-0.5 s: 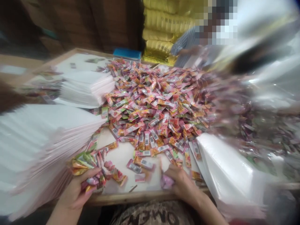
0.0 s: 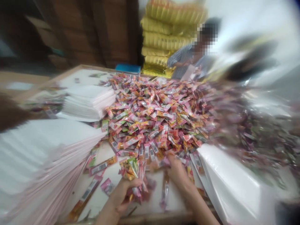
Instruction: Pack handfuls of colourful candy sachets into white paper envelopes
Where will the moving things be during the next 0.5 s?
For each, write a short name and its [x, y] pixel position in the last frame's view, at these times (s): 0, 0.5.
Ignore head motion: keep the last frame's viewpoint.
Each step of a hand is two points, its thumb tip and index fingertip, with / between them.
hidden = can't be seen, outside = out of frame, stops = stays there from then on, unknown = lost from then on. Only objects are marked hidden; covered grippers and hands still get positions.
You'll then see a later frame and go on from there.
bunch of colourful candy sachets: [133, 176] [112, 177]
left hand: [141, 182]/[142, 179] [121, 178]/[122, 182]
right hand: [169, 167]/[165, 159] [138, 153]/[132, 142]

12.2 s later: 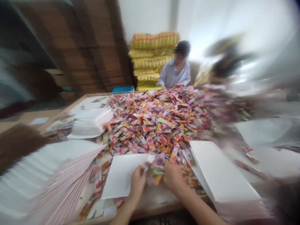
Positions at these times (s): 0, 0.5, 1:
white paper envelope: [126, 176] [129, 156] [130, 158]
left hand: [147, 169]/[149, 171] [151, 164]/[152, 161] [148, 159]/[149, 159]
right hand: [162, 174]/[162, 166] [158, 174]/[157, 170] [158, 174]/[157, 171]

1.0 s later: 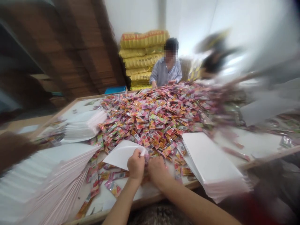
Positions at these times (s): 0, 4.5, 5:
white paper envelope: [125, 155] [145, 175] [155, 175]
left hand: [142, 154]/[143, 154] [151, 197]/[147, 175] [150, 201]/[145, 177]

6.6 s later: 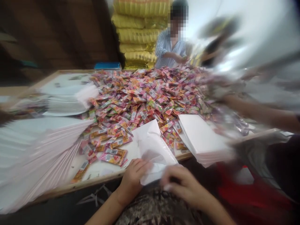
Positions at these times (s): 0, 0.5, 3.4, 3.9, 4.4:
white paper envelope: [154, 151] [151, 144] hidden hidden hidden
clump of colourful candy sachets: hidden hidden [183, 66] [137, 81] hidden
left hand: [145, 174]/[152, 164] [144, 170]/[149, 167] [175, 76]/[178, 68] unknown
right hand: [172, 187]/[171, 193] [167, 137]/[162, 154] [185, 71]/[185, 71] [143, 81]/[145, 73] [159, 88]/[157, 87]

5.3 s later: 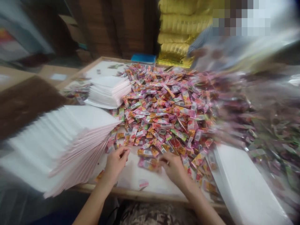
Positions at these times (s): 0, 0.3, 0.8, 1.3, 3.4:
bunch of colourful candy sachets: [150, 164] [150, 167] [131, 165] [134, 157] hidden
left hand: [129, 151]/[130, 152] [139, 176]/[137, 181] [138, 164]/[136, 161] [142, 148]/[141, 151] unknown
right hand: [163, 162]/[160, 164] [154, 173]/[154, 175] [156, 157]/[155, 154] [153, 150]/[152, 149] [168, 125]/[165, 125]

